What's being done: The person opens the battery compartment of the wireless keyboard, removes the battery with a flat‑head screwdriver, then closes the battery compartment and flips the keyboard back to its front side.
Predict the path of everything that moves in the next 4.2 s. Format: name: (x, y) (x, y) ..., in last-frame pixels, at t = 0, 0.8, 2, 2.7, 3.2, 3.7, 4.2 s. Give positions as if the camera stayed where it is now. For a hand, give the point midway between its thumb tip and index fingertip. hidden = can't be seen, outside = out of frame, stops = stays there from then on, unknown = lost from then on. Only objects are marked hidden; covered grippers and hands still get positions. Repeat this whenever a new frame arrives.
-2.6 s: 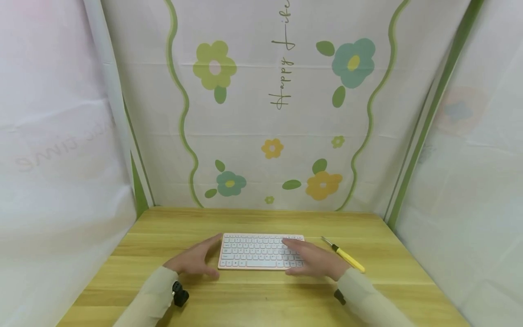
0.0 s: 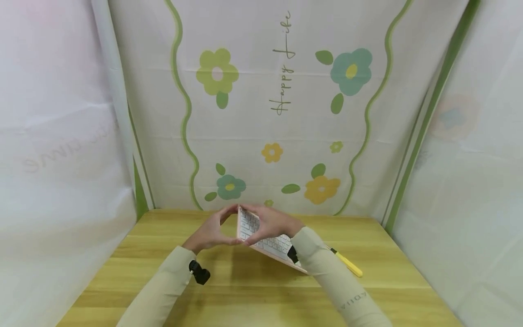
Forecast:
pink wireless keyboard with white keys: (270, 244) (275, 238) (279, 230) (269, 229) (269, 227) (268, 229) (262, 239)
left hand: (239, 224) (248, 211) (254, 238) (260, 261) (261, 260) (240, 257) (221, 250)
right hand: (240, 225) (244, 217) (271, 197) (273, 191) (278, 187) (295, 199) (301, 230)

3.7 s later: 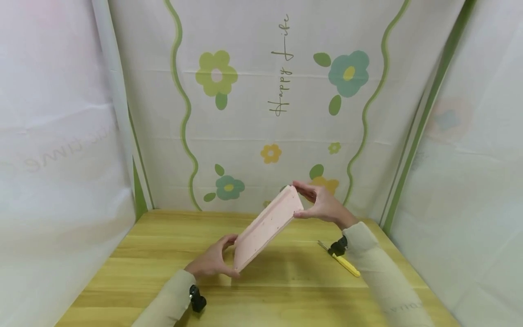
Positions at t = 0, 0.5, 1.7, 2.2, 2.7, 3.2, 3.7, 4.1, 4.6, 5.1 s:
pink wireless keyboard with white keys: (266, 229) (261, 239) (261, 258) stops
small pink battery cover: hidden (292, 215) (289, 243) stops
left hand: (238, 257) (219, 250) (221, 259) stops
right hand: (293, 199) (300, 230) (298, 261) (299, 263) (298, 263) (295, 253) (290, 246) stops

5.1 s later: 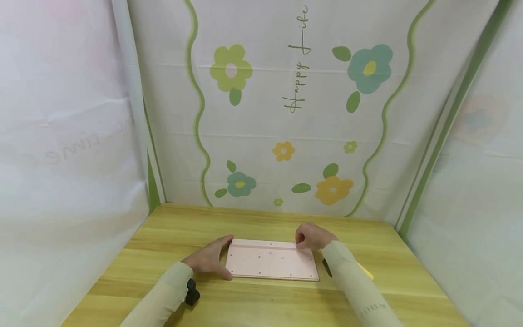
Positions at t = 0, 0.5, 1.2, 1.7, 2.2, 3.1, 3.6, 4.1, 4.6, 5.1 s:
right hand: (299, 249) (300, 248) (300, 249) (300, 246) (300, 246) (300, 238) (299, 239) (306, 237) (327, 240) (350, 261)

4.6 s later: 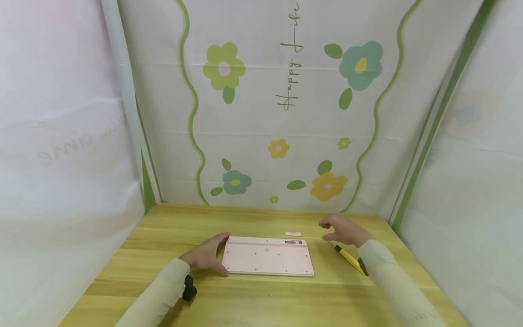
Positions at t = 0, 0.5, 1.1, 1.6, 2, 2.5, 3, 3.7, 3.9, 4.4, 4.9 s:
yellow-handled screwdriver: (346, 256) (346, 256) (346, 256) (346, 256) (347, 256) (345, 254) (344, 251) (345, 244) (342, 242) (326, 238) (312, 233)
right hand: (322, 235) (345, 256) (354, 265) (348, 264) (345, 262) (345, 260) (345, 259) (347, 251) (343, 249) (326, 243) (315, 238)

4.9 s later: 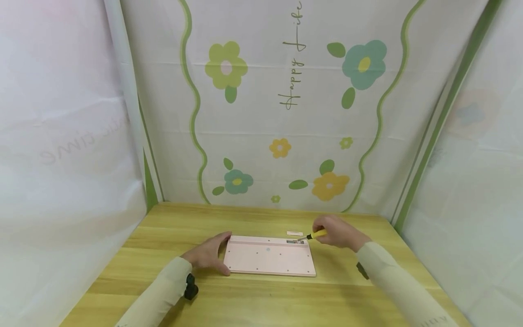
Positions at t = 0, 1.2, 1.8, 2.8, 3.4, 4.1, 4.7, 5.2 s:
yellow-handled screwdriver: (316, 234) (302, 233) (311, 232) (317, 237) (318, 238) (329, 236) (349, 241) (351, 248)
right hand: (317, 238) (306, 236) (313, 237) (320, 238) (321, 240) (329, 239) (349, 244) (351, 251)

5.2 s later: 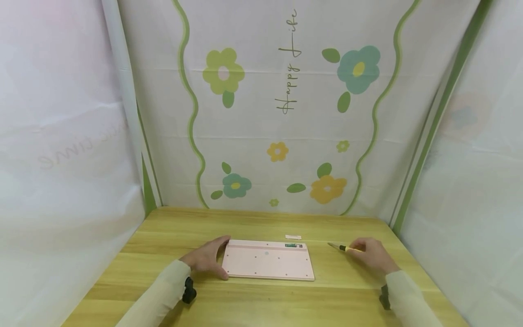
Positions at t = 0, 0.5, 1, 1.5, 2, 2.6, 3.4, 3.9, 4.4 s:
green battery: (291, 245) (291, 245) (291, 245) (291, 245) (291, 245) (290, 245) (290, 245) (305, 241) (317, 241)
right hand: (350, 254) (349, 259) (348, 259) (344, 251) (312, 245) (294, 247) (295, 249) (312, 245) (322, 245)

